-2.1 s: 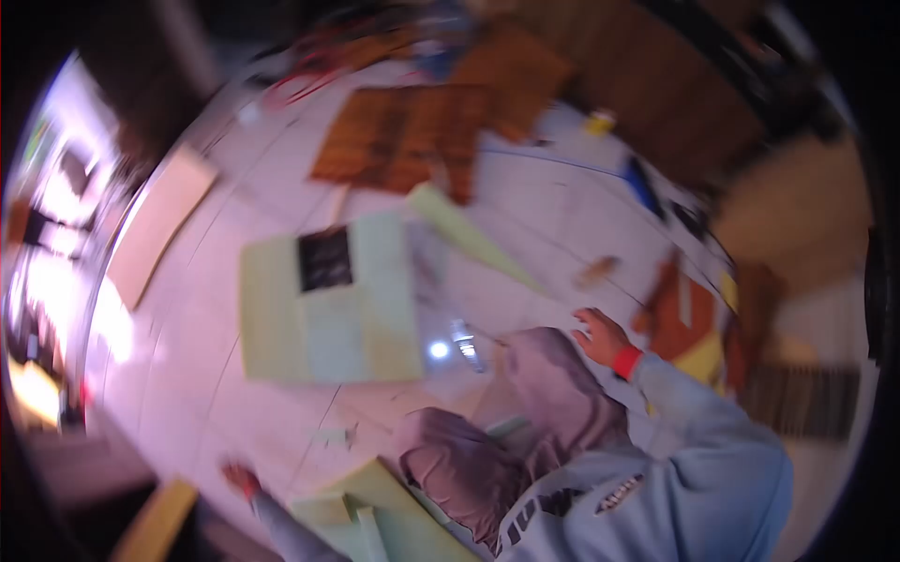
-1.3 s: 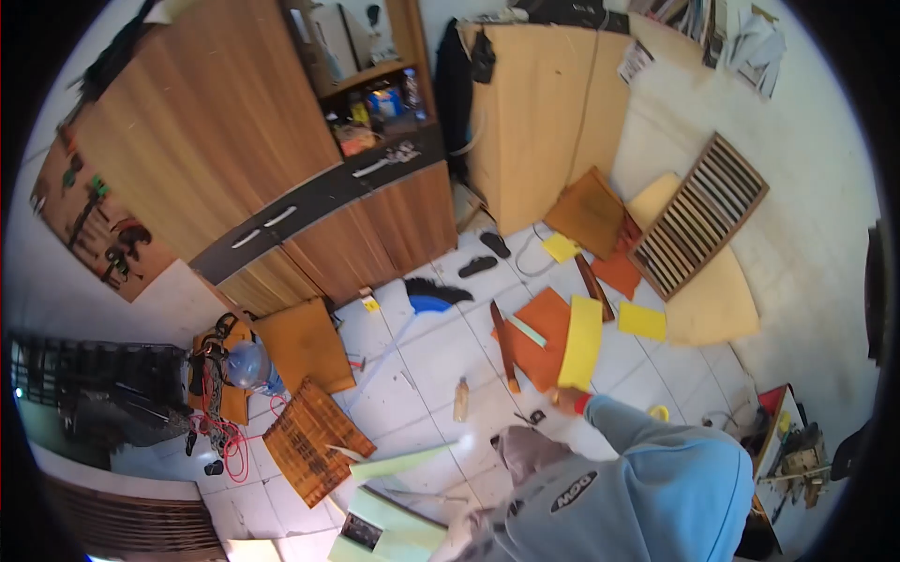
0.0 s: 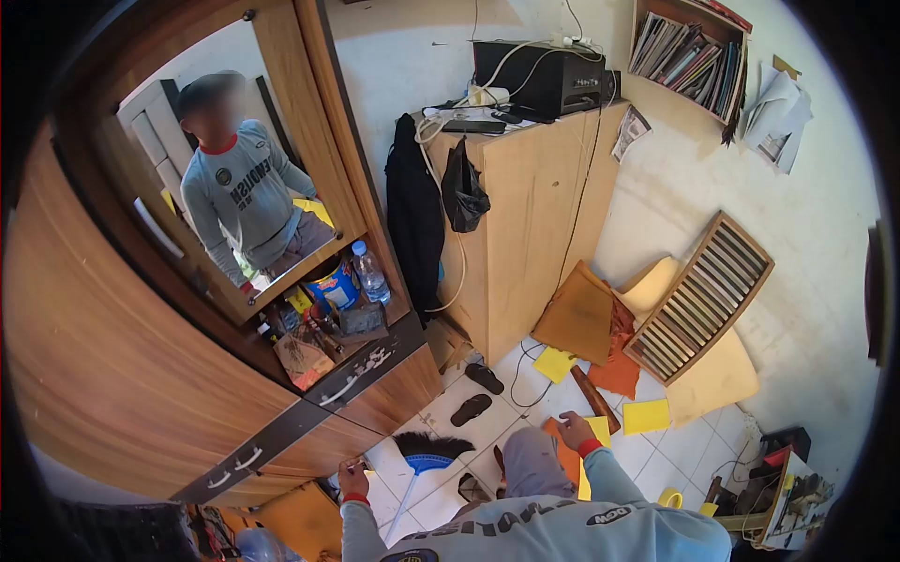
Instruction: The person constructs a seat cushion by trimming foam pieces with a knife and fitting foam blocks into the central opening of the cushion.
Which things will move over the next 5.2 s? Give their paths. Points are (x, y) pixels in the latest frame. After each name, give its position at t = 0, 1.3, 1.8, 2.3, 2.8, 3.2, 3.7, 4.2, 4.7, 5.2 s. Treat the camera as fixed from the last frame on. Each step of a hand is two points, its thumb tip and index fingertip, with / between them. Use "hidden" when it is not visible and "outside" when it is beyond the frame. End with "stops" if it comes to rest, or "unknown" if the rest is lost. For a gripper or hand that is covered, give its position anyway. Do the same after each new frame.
left hand: (358, 468)/(357, 464) (430, 441)/(422, 437) (427, 462)/(411, 458) (489, 533)/(486, 538) outside outside outside outside outside outside
right hand: (556, 425)/(561, 417) (478, 380)/(476, 369) (460, 426)/(458, 419) (433, 415)/(424, 414) (433, 490)/(428, 488) (393, 561)/(387, 557) outside outside outside outside

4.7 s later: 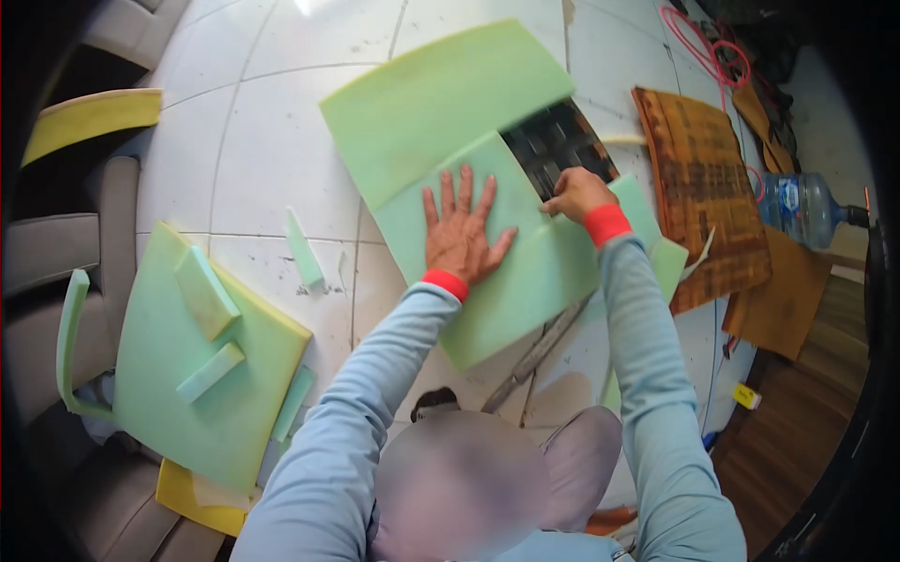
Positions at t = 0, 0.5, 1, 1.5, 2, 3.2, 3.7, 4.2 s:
green foam seat cushion with webbed opening: (485, 176) (483, 173) (468, 143) (415, 249) (404, 242) (376, 208) stops
long tapered green foam strip: (658, 281) (658, 281) (658, 281) (658, 281) (658, 362) (646, 381) stops
left hand: (510, 230)/(490, 177) (510, 228)/(485, 174) (432, 144)/(409, 107) (396, 315)/(332, 289) (413, 374)/(397, 343) (400, 480)/(371, 470) (342, 472)/(327, 462) (236, 298)/(187, 305)
right hand: (540, 200)/(557, 189) (569, 146)/(582, 149) (580, 213)/(583, 223) (593, 364)/(611, 351) (641, 381)/(664, 370) (632, 426)/(650, 434) (623, 402)/(636, 398) (595, 448)/(622, 433)

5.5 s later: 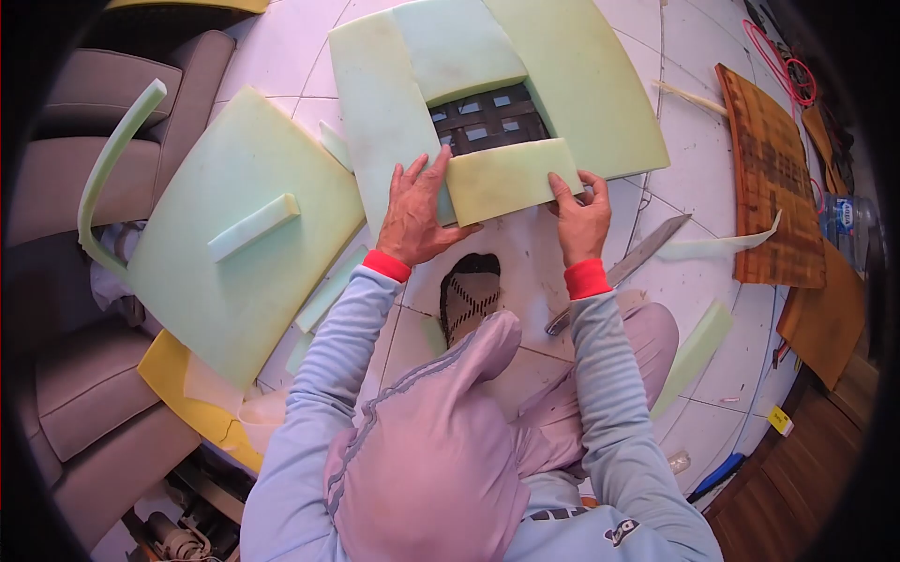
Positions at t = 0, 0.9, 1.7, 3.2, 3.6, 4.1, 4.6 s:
yellow-green rectangular foam block: (512, 180) (311, 192) (370, 166) (475, 140) (469, 145) stops
long tapered green foam strip: (693, 355) (689, 353) (535, 174) (547, 159) (542, 154) stops
left hand: (474, 228)/(443, 147) (331, 232)/(287, 240) (383, 219)/(320, 202) (484, 217)/(466, 190) (481, 225)/(459, 181) (461, 225)/(436, 163) (477, 138)/(459, 99)
right hand: (554, 175)/(567, 172) (676, 355)/(712, 359) (517, 182)/(541, 142) (490, 184)/(505, 149) (490, 183)/(492, 151) (494, 180)/(489, 150) (480, 185)/(491, 148)

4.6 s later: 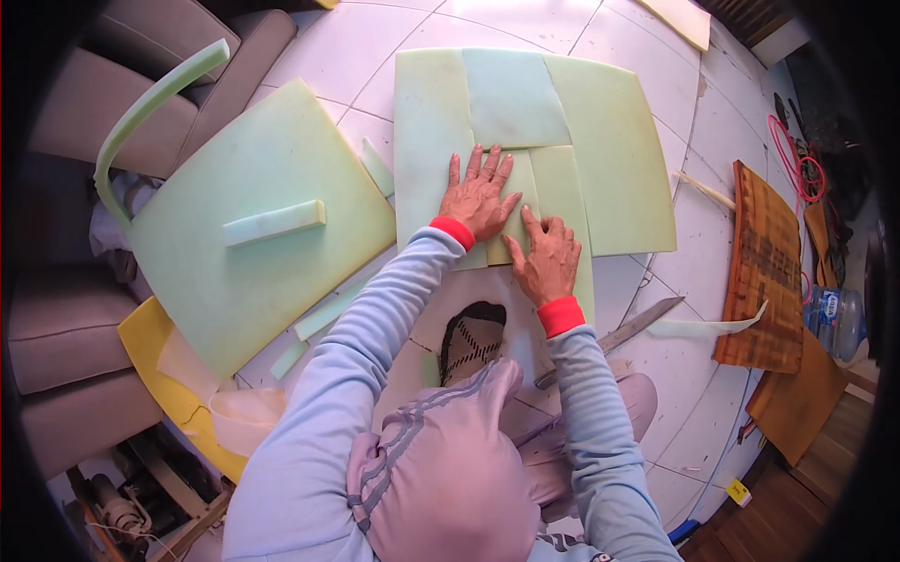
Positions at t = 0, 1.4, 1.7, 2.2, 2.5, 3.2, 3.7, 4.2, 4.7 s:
green foam seat cushion with webbed opening: (525, 140) (525, 140) (525, 140) (525, 140) (525, 140) (526, 148) (590, 153) (630, 156) (581, 157)
yellow-green rectangular foam block: (509, 204) (521, 171) (523, 162) (519, 169) (527, 173) (589, 238) (664, 272) (717, 304) (664, 291)
long tapered green foam strip: (565, 218) (726, 235) (699, 313) stops
left hand: (515, 196)/(507, 155) (484, 163)/(474, 136) (497, 140)/(467, 117) (493, 158)/(463, 138) (497, 166)/(473, 142) (387, 201)/(370, 185) (521, 275)/(505, 243) (550, 161)/(512, 131) (470, 154)/(426, 114)
right hand: (510, 241)/(526, 209) (692, 291)/(737, 261) (615, 244)/(649, 222) (565, 172)/(577, 172) (570, 175)/(578, 176) (626, 283)/(636, 261) (664, 318)/(661, 306) (710, 324)/(705, 316) (649, 311)/(652, 299)

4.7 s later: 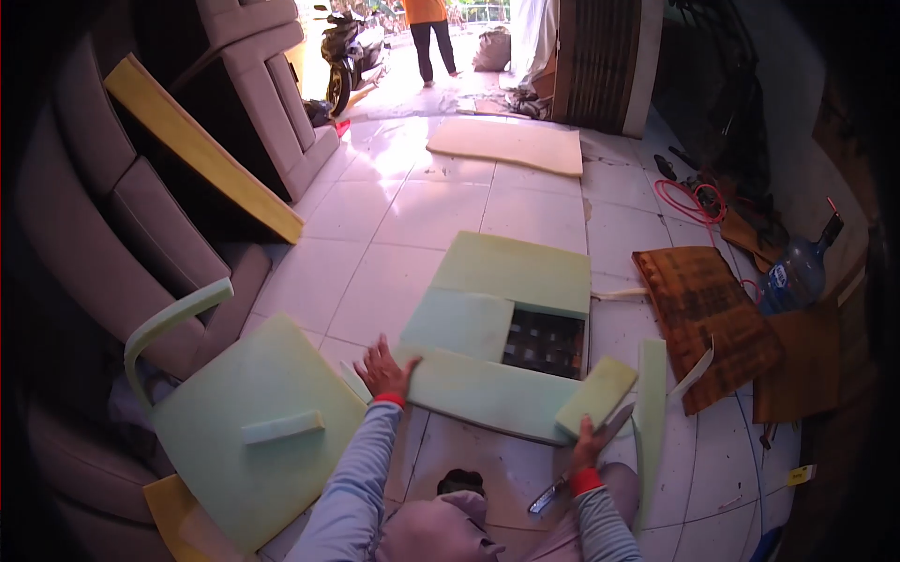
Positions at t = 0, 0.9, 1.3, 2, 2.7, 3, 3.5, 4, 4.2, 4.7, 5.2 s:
green foam seat cushion with webbed opening: (503, 330) (444, 342) stops
yellow-green rectangular foam block: (596, 396) (447, 352) (446, 352) (469, 361) (435, 347) (440, 355) (436, 356) (438, 356) (443, 355) (455, 347) (446, 348)
long steel knife: (577, 464) (577, 464) (577, 464) (577, 464) (577, 464) (577, 464) (577, 464) (577, 464) (577, 464) (577, 464) (591, 448)
left hand: (417, 359)/(380, 338) (438, 357)/(427, 343) (444, 379)/(414, 342) (475, 413)/(434, 379) (393, 368)/(387, 352) (393, 369)/(388, 352) (396, 369)/(388, 352) (406, 384)/(386, 353) (408, 382)/(387, 351) (466, 367)/(451, 330) (474, 361)/(453, 320)
right hand: (588, 416)/(592, 407) (473, 340)/(483, 334) (471, 340)/(479, 341) (463, 362)/(473, 332) (464, 355)/(428, 336) (463, 360)/(428, 347) (453, 355)/(420, 354) (441, 375)/(414, 359) (439, 376)/(414, 356) (568, 434)/(591, 418) (557, 487)/(587, 475)

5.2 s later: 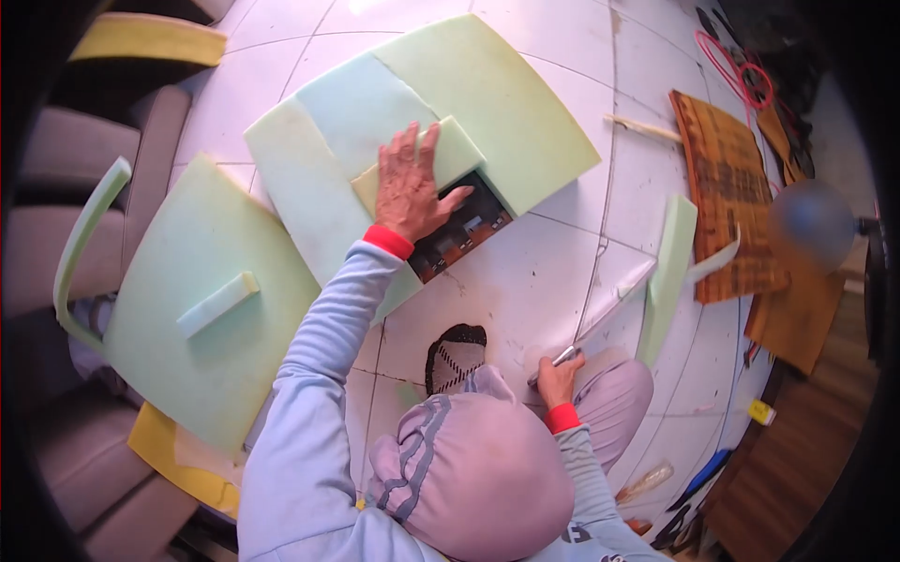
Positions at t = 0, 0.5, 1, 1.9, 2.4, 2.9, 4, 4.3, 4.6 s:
long steel knife: (598, 319) (496, 184) (466, 158) (493, 189) (515, 219) (602, 246) (605, 215) stops
left hand: (460, 187)/(431, 126) (457, 177)/(440, 132) (457, 174)/(440, 133) (452, 176)/(444, 135) (451, 179)/(443, 137) (452, 179)/(440, 135) (443, 184)/(441, 143) (452, 180)/(447, 140) (444, 170)/(432, 128)
right hand: (551, 356)/(586, 346) (525, 251)/(530, 214) (501, 211)/(501, 179) (524, 241)/(525, 216) (542, 269)/(542, 240) (594, 272)/(622, 257) (482, 141)/(479, 114) (480, 143)/(476, 114) (457, 160)/(453, 130)

